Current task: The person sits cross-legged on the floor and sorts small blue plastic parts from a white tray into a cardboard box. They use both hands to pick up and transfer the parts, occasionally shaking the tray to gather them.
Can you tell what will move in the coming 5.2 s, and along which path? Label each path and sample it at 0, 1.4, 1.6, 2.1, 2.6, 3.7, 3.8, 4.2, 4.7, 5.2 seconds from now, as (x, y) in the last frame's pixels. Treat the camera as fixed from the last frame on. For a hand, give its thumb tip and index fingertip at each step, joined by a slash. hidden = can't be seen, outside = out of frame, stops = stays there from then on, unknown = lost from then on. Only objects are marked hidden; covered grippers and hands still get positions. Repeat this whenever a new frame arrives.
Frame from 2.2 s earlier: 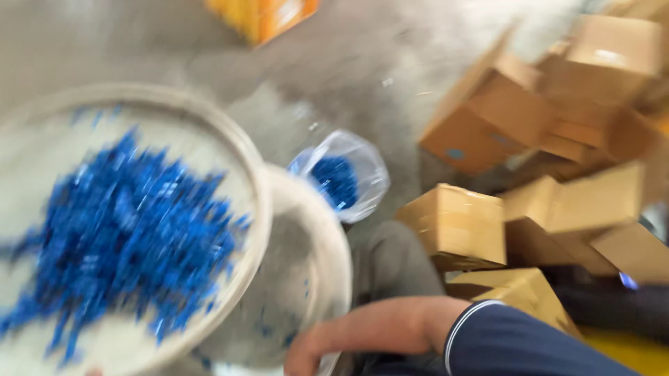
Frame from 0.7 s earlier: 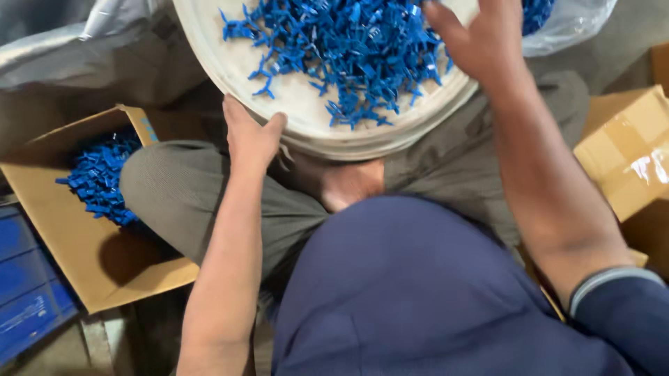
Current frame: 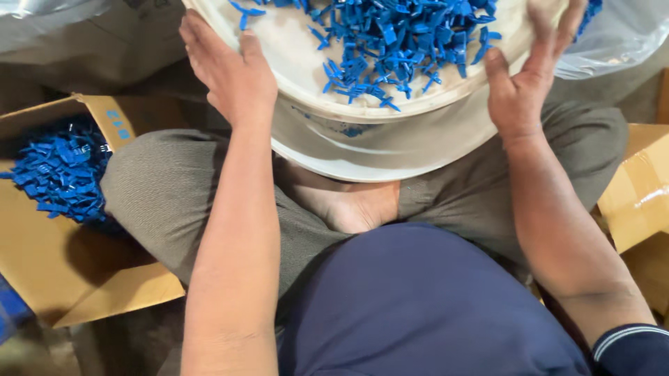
round white tray: (376, 13) outside outside outside stops
left hand: (246, 33)/(183, 10) (300, 130)/(280, 120) (359, 203)/(353, 198) (345, 173)/(319, 157) (348, 190)/(314, 183) (367, 112)/(349, 104) (364, 94)/(344, 87) (353, 64)/(326, 39) (321, 72)/(291, 32) outside
right hand: (490, 55)/(532, 11) (464, 92)/(523, 56) (465, 91)/(535, 52) (345, 111)/(342, 42) (406, 77)/(417, 38) (386, 90)/(394, 69) (378, 66)/(389, 46) (411, 35)/(416, 2) (413, 2)/outside (343, 126)/(350, 51)

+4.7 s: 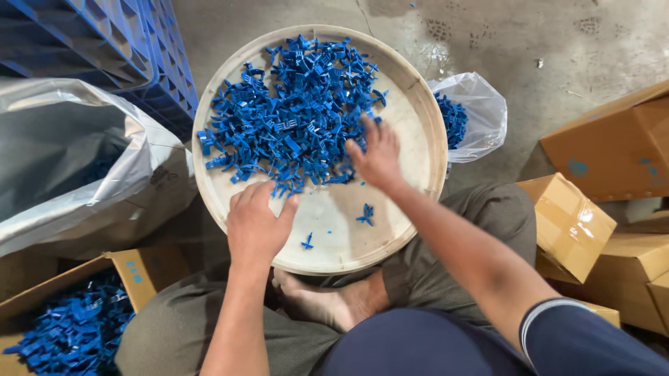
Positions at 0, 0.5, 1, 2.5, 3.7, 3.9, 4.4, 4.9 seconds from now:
left hand: (299, 199)/(275, 181) outside (460, 352)/(464, 330) (288, 230)/(286, 220) (301, 198)/(304, 204) (292, 191)/(301, 203) (295, 194)/(292, 200) (287, 189)/(297, 200)
right hand: (349, 146)/(368, 117) (322, 232)/(315, 182) (371, 191)/(372, 177) (377, 209)/(370, 193) (342, 215)/(347, 208) (328, 190)/(324, 176) (392, 166)/(386, 153) (353, 166)/(359, 160)

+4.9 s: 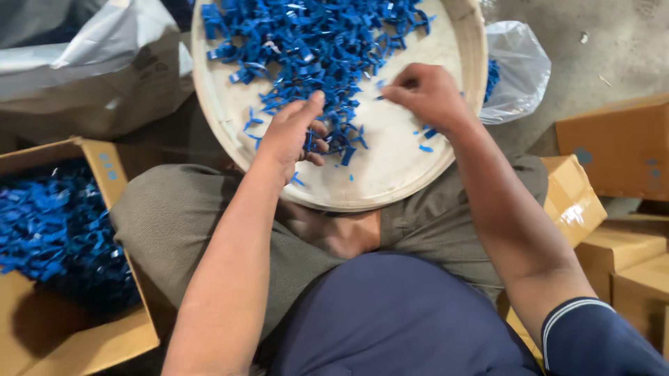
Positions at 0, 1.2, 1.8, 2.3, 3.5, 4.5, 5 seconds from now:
handful of small blue plastic parts: (311, 139) (316, 144) (319, 140) (319, 139) (303, 134) (304, 133) (349, 178)
left hand: (317, 98)/(322, 117) (333, 115)/(326, 117) (334, 116)/(327, 115) (336, 118)/(330, 118) (316, 107)/(312, 108) (314, 109)/(312, 111) (352, 147)/(353, 154)
right hand: (390, 94)/(397, 90) (397, 158)/(398, 147) (459, 121)/(467, 121) (462, 102)/(465, 104) (444, 117)/(439, 115) (425, 167)/(427, 158) (390, 148)/(401, 126)

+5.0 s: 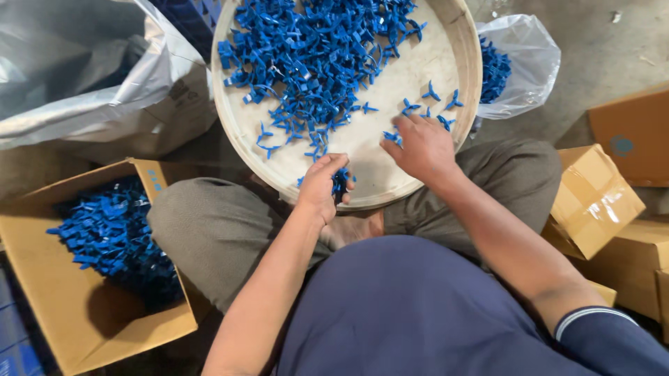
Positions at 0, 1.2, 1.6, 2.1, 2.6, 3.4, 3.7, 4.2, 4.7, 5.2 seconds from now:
handful of small blue plastic parts: (341, 183) (342, 173) (343, 169) (340, 163) (277, 149) (265, 145) (270, 145) (267, 146) (278, 146) (281, 147)
left hand: (342, 154)/(344, 160) (342, 147)/(348, 150) (342, 141)/(350, 148) (330, 131)/(348, 144) (267, 120)/(269, 120) (259, 116)/(261, 122) (266, 116)/(267, 123) (260, 115)/(264, 123) (272, 117)/(275, 124) (280, 119)/(282, 128)
right hand: (379, 153)/(389, 130) (371, 129)/(377, 117) (380, 145)/(389, 138) (373, 138)/(371, 133) (392, 149)/(394, 144) (324, 164)/(316, 149) (338, 167)/(335, 153) (377, 153)/(367, 142) (333, 160)/(325, 139) (379, 127)/(370, 119)

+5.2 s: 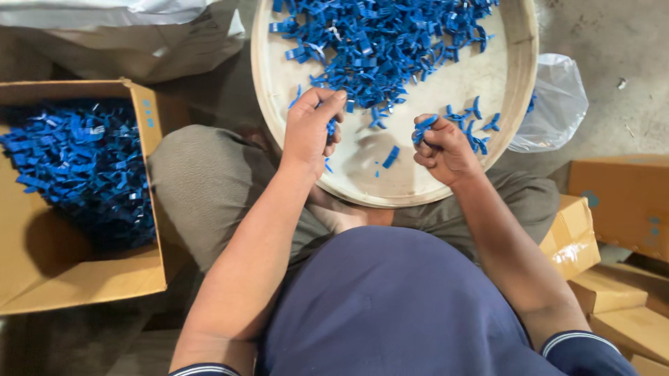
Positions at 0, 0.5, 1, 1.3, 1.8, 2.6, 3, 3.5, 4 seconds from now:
handful of small blue plastic parts: (330, 126) (334, 137) (333, 113) (336, 111) (318, 126) (337, 134) (345, 136) (354, 134) (351, 134)
left hand: (341, 96)/(337, 106) (338, 108)/(338, 119) (339, 77)/(341, 94) (323, 61)/(346, 78) (316, 104)/(319, 101) (349, 121)/(337, 106) (358, 125)/(345, 114) (368, 124)/(356, 112) (369, 126)/(358, 112)
right hand: (425, 135)/(418, 123) (352, 184)/(349, 170) (353, 145)/(359, 131) (339, 109)/(334, 88) (404, 86)/(410, 83) (479, 148)/(479, 139) (449, 158)/(457, 152) (447, 164)/(445, 156) (461, 161)/(471, 154)

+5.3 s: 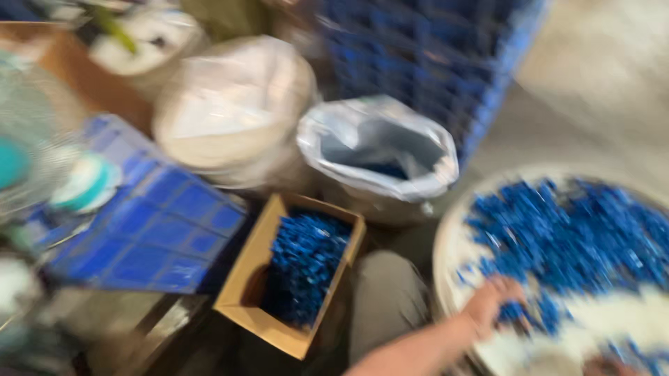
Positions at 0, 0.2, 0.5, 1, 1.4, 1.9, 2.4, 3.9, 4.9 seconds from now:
handful of small blue plastic parts: (511, 311) (493, 295) (501, 309) (501, 305) (504, 310) (503, 314) (499, 303) (502, 301) (499, 292)
left hand: (511, 275)/(514, 284) (500, 283)/(502, 286) (517, 293)/(517, 289) (519, 293)/(518, 288) (522, 297)/(523, 292) (521, 298)/(520, 294) (503, 273)/(515, 289) (512, 278)/(517, 288) (503, 267)/(510, 277)
right hand: (587, 335)/(580, 319) (623, 374)/(615, 365) outside outside outside/(628, 375) (591, 364)/(612, 369) (540, 321)/(539, 293) (604, 335)/(609, 329) (565, 316)/(566, 314)

